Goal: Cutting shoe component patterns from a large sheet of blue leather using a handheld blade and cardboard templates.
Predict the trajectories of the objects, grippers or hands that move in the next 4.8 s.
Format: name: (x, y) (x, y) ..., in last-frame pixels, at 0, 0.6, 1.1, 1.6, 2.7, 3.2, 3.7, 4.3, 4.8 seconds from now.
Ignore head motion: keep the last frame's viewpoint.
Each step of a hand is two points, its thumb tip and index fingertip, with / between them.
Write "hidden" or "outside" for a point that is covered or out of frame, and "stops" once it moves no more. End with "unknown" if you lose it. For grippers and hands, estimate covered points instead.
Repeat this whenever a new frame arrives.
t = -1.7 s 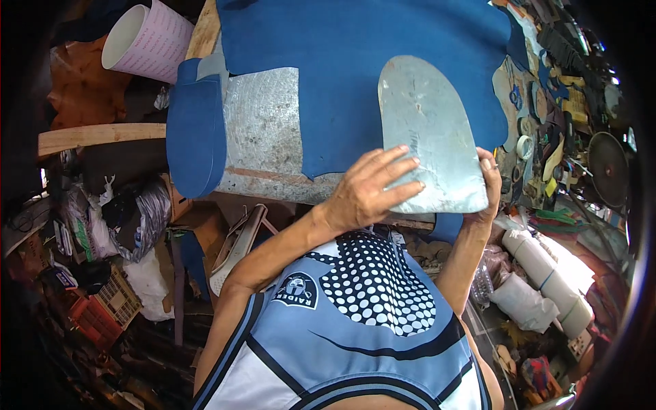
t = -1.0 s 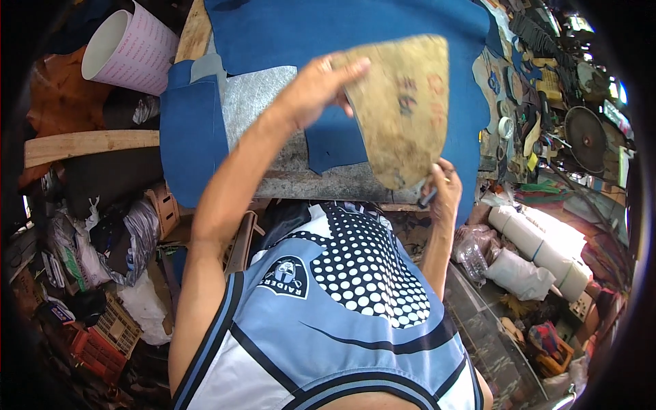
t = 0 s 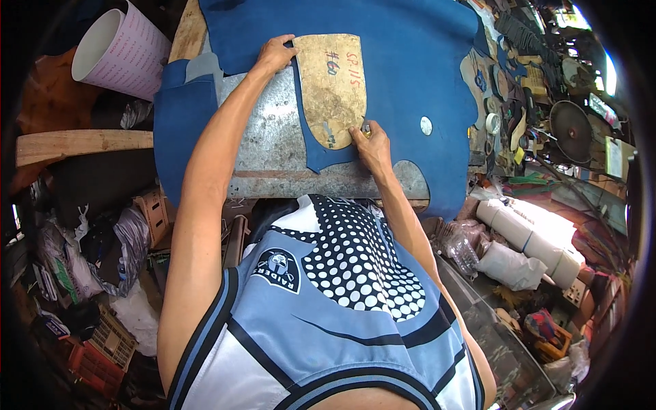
rounded pattern template marked SP-115 #60: (332, 88) (329, 91) (330, 90) (333, 94) (145, 83) (161, 102) (287, 97) (431, 118) (438, 119)
large blue leather sheet: (379, 46) (379, 46) (379, 46) (379, 46) (362, 70) (359, 90) (354, 34) stops
handheld cutting blade: (367, 131) (365, 130) (367, 130) (373, 155) (511, 202) (505, 188) (400, 160) (441, 187) (441, 189)
left hand: (299, 49)/(292, 36) (293, 54)/(288, 41) (307, 90)/(301, 73) (305, 97)/(295, 87) (134, 91)/(150, 87) (143, 116)/(152, 109) (258, 118)/(261, 112) (302, 82)/(289, 58) (390, 189)/(387, 155)
right hand: (353, 128)/(360, 130) (351, 129)/(360, 129) (355, 129)/(364, 132) (362, 129)/(360, 129) (509, 178)/(506, 185) (503, 184)/(506, 184) (385, 143)/(382, 129) (442, 161)/(442, 151) (448, 164)/(449, 153)

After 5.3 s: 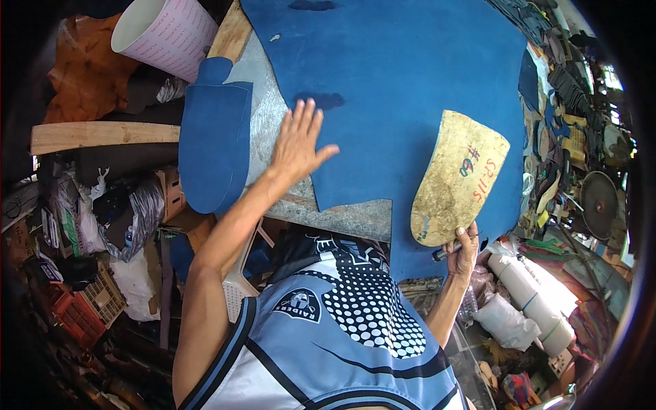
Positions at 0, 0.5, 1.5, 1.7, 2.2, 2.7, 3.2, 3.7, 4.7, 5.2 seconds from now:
rounded pattern template marked SP-115 #60: (457, 176) (368, 122) (341, 131) (340, 132) (341, 134) (335, 134) (337, 132) (343, 134) (336, 134) (336, 134)
handheld cutting blade: (450, 249) (411, 187) (394, 176) (393, 172) hidden hidden hidden (345, 185) (314, 97) (304, 121)
left hand: (335, 145)/(320, 110) (329, 240)/(324, 209) (319, 128)/(302, 101) (318, 129)/(301, 99) (316, 132)/(300, 103) (309, 131)/(293, 100) (308, 133)/(293, 101) (328, 130)/(317, 114) (357, 115)/(344, 91) (353, 111)/(334, 98)
right hand: (459, 228)/(461, 212) (401, 164)/(403, 147) (381, 161)/(386, 137) (381, 161)/(385, 136) (382, 161)/(388, 138) (358, 204)/(383, 171) (363, 200)/(384, 172) (347, 193)/(349, 171) (302, 111)/(299, 96) (314, 134)/(314, 121)

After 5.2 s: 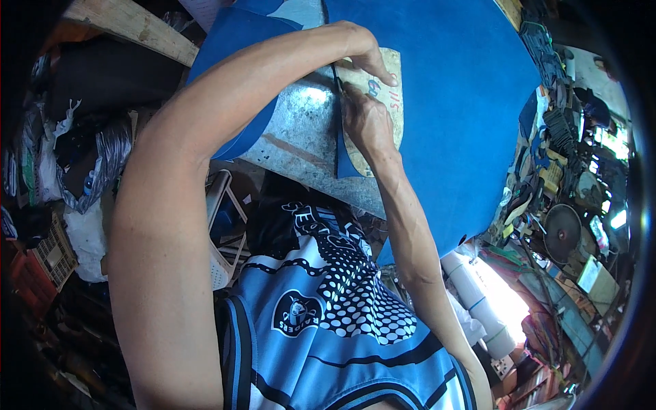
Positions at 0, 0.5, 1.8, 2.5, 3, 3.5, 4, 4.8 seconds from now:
handheld cutting blade: (339, 84) (345, 123) hidden hidden hidden (352, 48) (343, 47) (357, 52)
left hand: (391, 90)/(366, 71) (341, 102)/(351, 82) (350, 153)/(368, 105) (349, 151)/(368, 106) (349, 149)/(366, 106) (356, 128)/(355, 74) stops
right hand: (347, 100)/(347, 87) (351, 139)/(351, 125) (373, 192)/(367, 175) (390, 190)/(379, 177) (404, 183)/(393, 171) (361, 48)/(352, 40) (351, 50)/(340, 44) (364, 52)/(353, 46)

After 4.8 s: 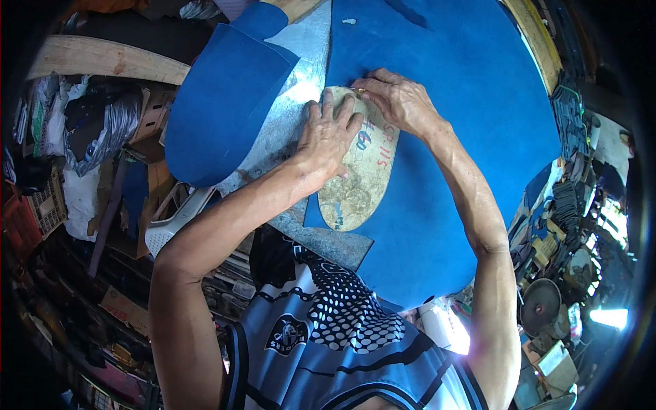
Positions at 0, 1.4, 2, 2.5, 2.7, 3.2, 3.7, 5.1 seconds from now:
handheld cutting blade: (363, 93) (415, 112) (403, 118) (393, 152) (383, 192) (378, 198) (350, 228) (358, 238)
left hand: (342, 173)/(357, 114) (336, 173)/(353, 114) (336, 171)/(368, 125) (336, 165)/(369, 124) (334, 162)/(367, 120) (334, 204)/(370, 163) (340, 206)/(373, 162) (327, 181)/(352, 145)
right hand: (370, 95)/(360, 85) (421, 117)/(417, 106) (402, 125)/(405, 114) (393, 162)/(398, 151) (382, 198)/(386, 187) (377, 206)/(384, 192) (348, 232)/(358, 224) (355, 235)/(365, 232)

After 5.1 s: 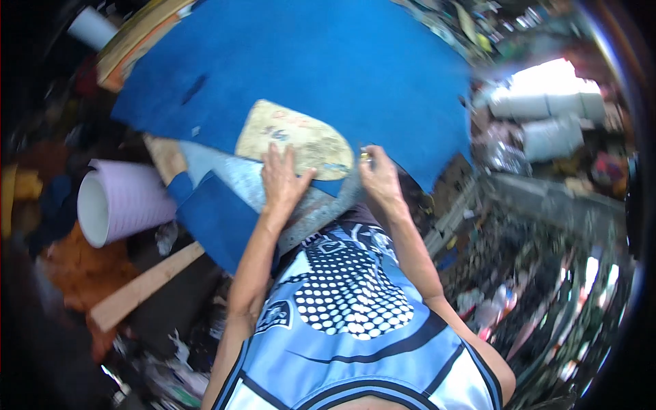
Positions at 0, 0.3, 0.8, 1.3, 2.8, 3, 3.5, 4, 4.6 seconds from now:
rounded pattern template marked SP-115 #60: (294, 138) (289, 145) (289, 145) (327, 121) (364, 77) (374, 79) (361, 84) (361, 85) (360, 90)
handheld cutting blade: (366, 159) (341, 149) (351, 137) (386, 141) (403, 116) (411, 116) (400, 119) (399, 124) (402, 128)
rounded blue leather piece with dark stain: hidden hidden (254, 154) (296, 157) (229, 228) (231, 229) (243, 224) stops
left hand: (311, 172)/(287, 146) (309, 166)/(272, 154) (286, 155)/(285, 152) (286, 165)/(296, 158) (220, 239)/(206, 226) (222, 237)/(205, 227) (390, 231)/(384, 200) (368, 168)/(350, 148) (376, 174)/(356, 154)
right hand: (360, 160)/(364, 151) (336, 155)/(340, 133) (340, 143)/(339, 128) (366, 130)/(364, 128) (387, 96)/(388, 94) (394, 98)/(395, 96) (386, 101)/(386, 98) (386, 107)/(382, 101) (389, 112)/(383, 104)

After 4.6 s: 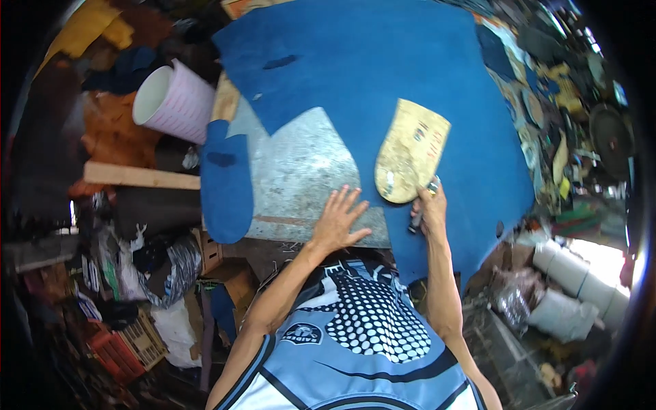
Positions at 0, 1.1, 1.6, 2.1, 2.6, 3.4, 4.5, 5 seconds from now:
rounded pattern template marked SP-115 #60: (412, 150) (455, 246) (442, 226) (449, 249) (431, 213) (416, 170) stops
large blue leather sheet: (379, 77) (391, 101) (408, 116) (382, 116) (383, 117) (376, 98) (397, 101) (388, 128)
handheld cutting blade: (422, 208) (423, 290) (402, 281) (403, 300) (407, 280) hidden (492, 242) (461, 225)
left hand: (369, 232)/(366, 202) (354, 154)/(359, 162) (347, 41)/(350, 39) (316, 59)/(305, 45) (340, 203)/(339, 178) (328, 193)/(322, 170) (321, 192)/(315, 173) (331, 227)/(333, 216)
right hand: (420, 186)/(422, 175) (437, 277)/(440, 273) (415, 267)/(420, 262) (418, 285)/(425, 280) (414, 262)/(417, 257) (452, 205)/(463, 202) (494, 219)/(497, 216) (452, 221)/(466, 215)

